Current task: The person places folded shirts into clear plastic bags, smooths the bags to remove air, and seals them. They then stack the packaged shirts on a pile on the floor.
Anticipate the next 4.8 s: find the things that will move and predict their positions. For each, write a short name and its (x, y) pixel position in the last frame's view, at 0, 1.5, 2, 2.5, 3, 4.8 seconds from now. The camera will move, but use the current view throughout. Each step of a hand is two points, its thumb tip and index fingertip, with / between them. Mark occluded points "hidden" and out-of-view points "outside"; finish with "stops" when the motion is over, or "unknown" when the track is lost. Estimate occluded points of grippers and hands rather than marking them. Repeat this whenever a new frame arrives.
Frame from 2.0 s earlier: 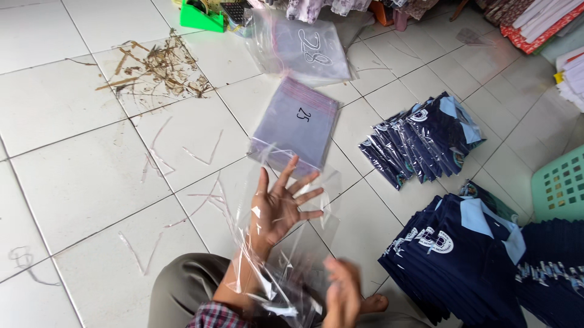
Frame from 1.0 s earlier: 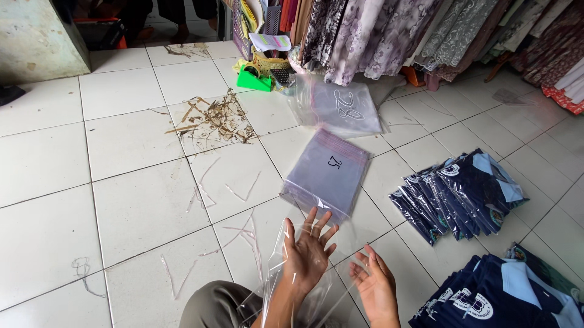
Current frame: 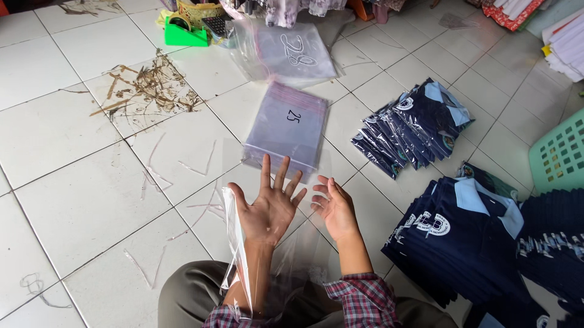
clear plastic bag: (272, 228) (287, 237) (280, 222) (284, 195) (298, 227) (296, 214)
left hand: (228, 185)/(270, 154) (288, 230)/(305, 210) (269, 241)/(285, 215) (262, 254)/(275, 235) (303, 240)/(306, 235) unknown
right hand: (328, 180)/(322, 180) (342, 175)/(339, 174) (341, 173)/(354, 154) (333, 145)/(339, 148) (325, 170)/(344, 146) outside

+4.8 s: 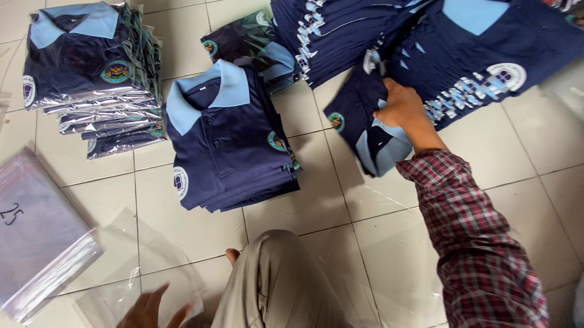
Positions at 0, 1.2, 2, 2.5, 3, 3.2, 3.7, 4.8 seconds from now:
folded navy polo shirt with light blue collar: (367, 123) outside outside outside outside outside outside outside
right hand: (369, 116)/(383, 89) (326, 300)/(318, 263) outside unknown

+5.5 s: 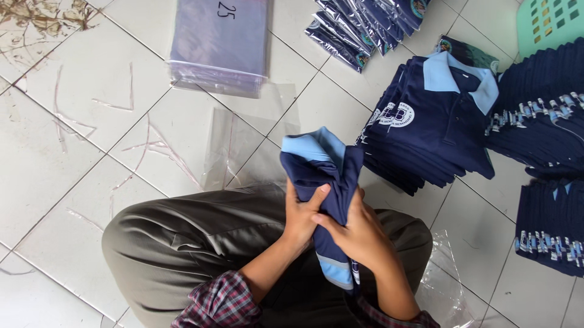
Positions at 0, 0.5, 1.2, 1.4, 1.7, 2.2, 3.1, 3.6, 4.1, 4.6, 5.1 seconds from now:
clear plastic bag: (258, 137) (262, 143) (275, 138) (274, 137) (273, 129) (272, 130) (243, 123) (261, 78) (277, 83) (283, 87) (290, 87)
folded navy polo shirt with light blue collar: (327, 205) (397, 225) (279, 210) (269, 208) (276, 192) (293, 189) (285, 187) (291, 190) (295, 191) (299, 189) (302, 189)
left hand: (321, 186)/(309, 173) (264, 183)/(266, 179) (253, 143)/(261, 131) (251, 144)/(257, 136) (248, 133)/(253, 130) (243, 135)/(247, 134) (291, 163)/(289, 163) (307, 185)/(309, 177) (313, 169)/(304, 136) (302, 144)/(299, 138) (306, 154)/(306, 148)
right hand: (317, 222)/(342, 189) (393, 225)/(416, 196) (319, 210)/(289, 196) (301, 190)/(269, 197) (308, 187)/(274, 178) (319, 197)/(302, 188) (298, 191)/(298, 166) (293, 193)/(297, 175) (296, 187)/(305, 165) (300, 185)/(314, 161) (304, 184)/(319, 161)

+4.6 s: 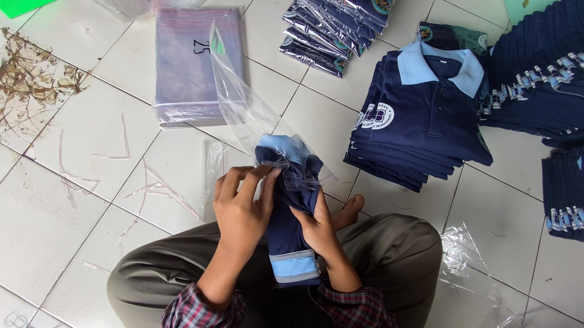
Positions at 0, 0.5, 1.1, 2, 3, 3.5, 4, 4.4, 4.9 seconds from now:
clear plastic bag: (255, 114) (264, 113) (283, 121) (291, 115) (288, 146) (302, 149) (310, 180) (299, 162) (282, 167)
folded navy polo shirt with light blue collar: (292, 210) (295, 209) (302, 205) (306, 199) (304, 184) (301, 174) (309, 178) (291, 154) (280, 165)
left hand: (276, 170)/(269, 165) (280, 180)/(279, 174) (289, 173)/(296, 168) (320, 236)/(308, 201) (291, 236)/(286, 214) (307, 252)/(309, 239) (311, 282)/(288, 257) (299, 245)/(268, 207) (258, 140)/(239, 147)
right hand: (292, 205)/(302, 179) (297, 204)/(308, 177) (301, 200)/(314, 175) (331, 189)/(312, 172) (320, 189)/(317, 181) (298, 176)/(321, 165) (310, 170)/(327, 155) (302, 167)/(307, 140) (285, 172)/(289, 151)

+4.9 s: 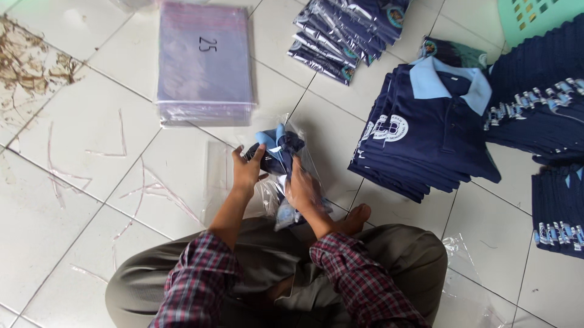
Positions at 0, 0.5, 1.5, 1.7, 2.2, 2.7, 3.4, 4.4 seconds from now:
clear plastic bag: (286, 173) (286, 167) (300, 166) (295, 168) (294, 175) (295, 179) (298, 180) (300, 181)
folded navy polo shirt with light blue collar: (284, 171) (286, 167) (295, 160) (293, 164) (292, 172) (295, 176) (297, 177) (299, 179)
left hand: (263, 144)/(242, 150) (241, 155)/(243, 166) (287, 213)/(286, 198) (279, 211)/(278, 211) (298, 230)/(297, 229) (272, 149)/(255, 157) (276, 160)/(253, 155) (279, 164)/(249, 147)
right hand: (290, 179)/(294, 157) (288, 167)/(303, 150) (298, 163)/(310, 146) (297, 169)/(307, 147) (292, 178)/(308, 146) (297, 181)/(305, 154) (303, 192)/(302, 170) (296, 178)/(305, 153)

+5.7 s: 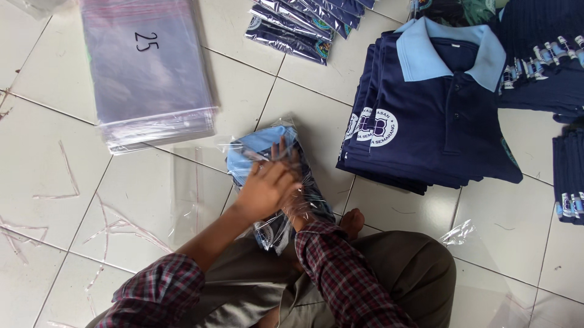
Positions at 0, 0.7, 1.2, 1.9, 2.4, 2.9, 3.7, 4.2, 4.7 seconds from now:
clear plastic bag: (278, 184) (280, 188) (277, 188) (283, 185) (276, 185) (280, 194) (279, 245) (267, 264) (254, 251)
folded navy polo shirt with light blue collar: (278, 184) (280, 188) (276, 189) (283, 186) (275, 180) (277, 189) (280, 248) (267, 264) (254, 253)
left hand: (296, 183)/(288, 181) (227, 138)/(229, 146) (220, 140)/(219, 138) (220, 152)/(211, 156) (254, 208)/(248, 202) (260, 211)/(242, 203) (238, 288)/(239, 263) (242, 277)/(225, 254) (223, 256)/(209, 247)
right hand: (262, 166)/(274, 144) (259, 179)/(263, 155) (253, 189)/(254, 165) (282, 218)/(292, 191) (312, 185)/(320, 176) (318, 183)/(320, 178) (317, 234)/(332, 212) (332, 258)/(318, 224) (299, 255)/(304, 234)

